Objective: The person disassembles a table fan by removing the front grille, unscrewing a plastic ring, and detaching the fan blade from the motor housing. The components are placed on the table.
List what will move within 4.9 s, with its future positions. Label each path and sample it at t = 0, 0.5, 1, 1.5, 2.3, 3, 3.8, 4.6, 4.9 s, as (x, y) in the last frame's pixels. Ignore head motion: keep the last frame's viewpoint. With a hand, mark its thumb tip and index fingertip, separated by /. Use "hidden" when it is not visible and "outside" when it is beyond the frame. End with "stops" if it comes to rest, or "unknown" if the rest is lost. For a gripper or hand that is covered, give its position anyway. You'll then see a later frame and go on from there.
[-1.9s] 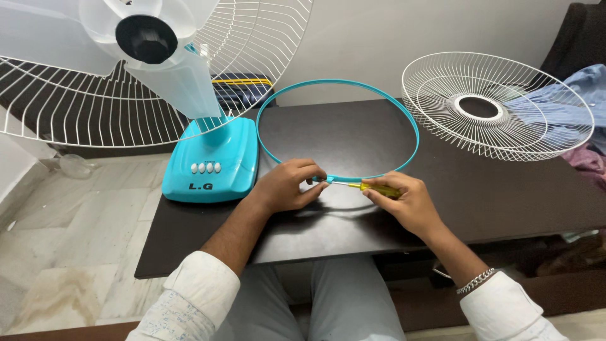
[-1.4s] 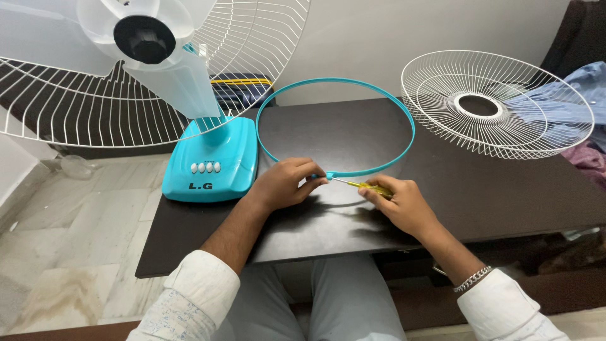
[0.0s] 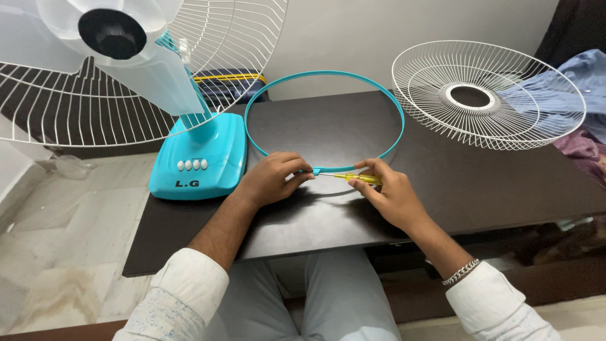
yellow screwdriver: (354, 177) (361, 173) (351, 187) (341, 184) stops
left hand: (313, 178)/(308, 174) (313, 179)/(309, 174) (313, 182)/(309, 175) (315, 189)/(311, 183) (313, 181)/(313, 172) (310, 185)/(315, 176) (311, 188)/(316, 170) (316, 197)/(321, 184) (319, 201)/(319, 192)
right hand: (352, 182)/(357, 169) (358, 178)/(359, 168) (350, 195)/(351, 184) (337, 194)/(335, 174) (344, 176)/(342, 169) (338, 179)/(336, 171) (328, 193)/(330, 185) (329, 194)/(331, 187) (330, 198)/(334, 191)

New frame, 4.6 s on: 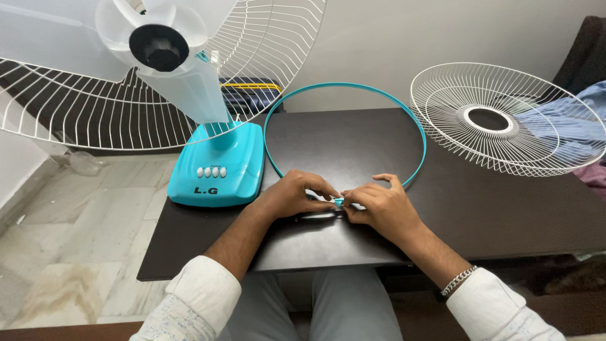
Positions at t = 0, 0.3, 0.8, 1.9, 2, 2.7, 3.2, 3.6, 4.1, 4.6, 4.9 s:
teal plastic ring: (345, 141) (344, 142) (345, 149) (352, 153) stops
small metal screw: hidden hidden hidden (315, 187) (315, 186) (324, 172) (333, 158) (334, 155) (334, 158) stops
tiny metal nut: hidden hidden hidden hidden hidden (312, 156) (327, 158) (330, 155) (329, 158) stops
left hand: (333, 211)/(339, 198) (336, 215)/(336, 206) (333, 224)/(336, 209) (297, 229)/(301, 222) (298, 229)/(300, 223) (307, 158)/(307, 154) (325, 162)/(329, 155) (324, 163)/(328, 158) stops
right hand: (346, 208)/(348, 201) (346, 213)/(351, 205) (377, 207)/(380, 196) (325, 191)/(326, 184) (325, 189)/(325, 181) (331, 175)/(334, 172) (339, 164)/(342, 157) (339, 161)/(340, 154) (342, 164)/(340, 159) stops

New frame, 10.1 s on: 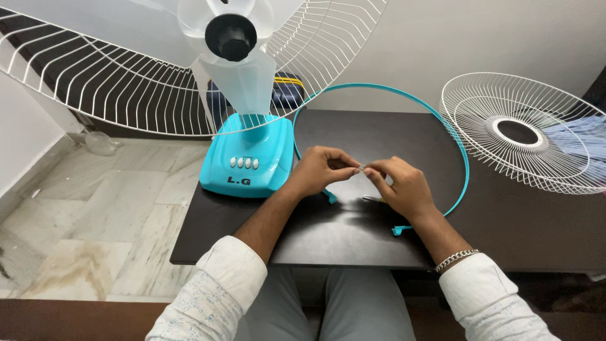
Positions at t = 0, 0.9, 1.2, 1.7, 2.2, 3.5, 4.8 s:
left hand: (355, 171)/(355, 165) (355, 169)/(355, 164) (356, 170)/(355, 164) (355, 170)/(354, 165) (354, 172)/(355, 166) (357, 172)/(358, 167) (351, 191)/(348, 188)
right hand: (364, 171)/(368, 167) (365, 172)/(374, 157) (366, 172)/(369, 169) (366, 174)/(370, 161) (366, 174)/(371, 161) (366, 175)/(370, 171) (540, 119)/(547, 116)

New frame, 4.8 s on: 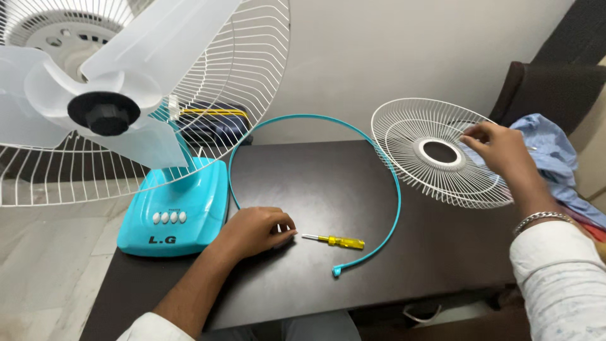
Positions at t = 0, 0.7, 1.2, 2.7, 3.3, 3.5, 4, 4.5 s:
teal plastic ring: (314, 189) (314, 189) (314, 189) (314, 189) (314, 189) (319, 196) (321, 195) (355, 135)
left hand: (293, 235)/(291, 231) (289, 231)/(286, 228) (290, 230)/(287, 227) (283, 246)/(283, 238) (267, 255)/(275, 239) (273, 254)/(277, 244) (278, 246)/(289, 235) (314, 249)/(323, 240)
right hand: (463, 142)/(469, 138) (443, 162)/(445, 159) (436, 146)/(448, 144) (326, 245)/(329, 223) (328, 244)/(330, 229) (356, 228)/(371, 217) (402, 214)/(408, 206) (397, 196)/(397, 192)

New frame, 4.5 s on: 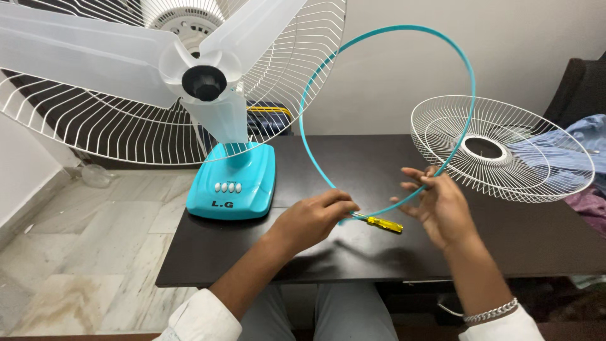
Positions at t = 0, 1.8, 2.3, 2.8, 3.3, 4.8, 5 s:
yellow screwdriver: (377, 223) (377, 223) (377, 223) (362, 221) (384, 206) (381, 187) (381, 187)
left hand: (347, 215)/(355, 208) (346, 230)/(353, 224) (274, 200)/(279, 187) (210, 194)/(204, 174) (223, 195)/(214, 176) (250, 168)/(218, 136) (252, 155)/(222, 126)
right hand: (424, 176)/(424, 173) (598, 208)/(594, 209) (471, 201)/(473, 202) (362, 227)/(363, 215) (392, 214)/(386, 207) (330, 101)/(345, 80) (325, 88)/(340, 65)

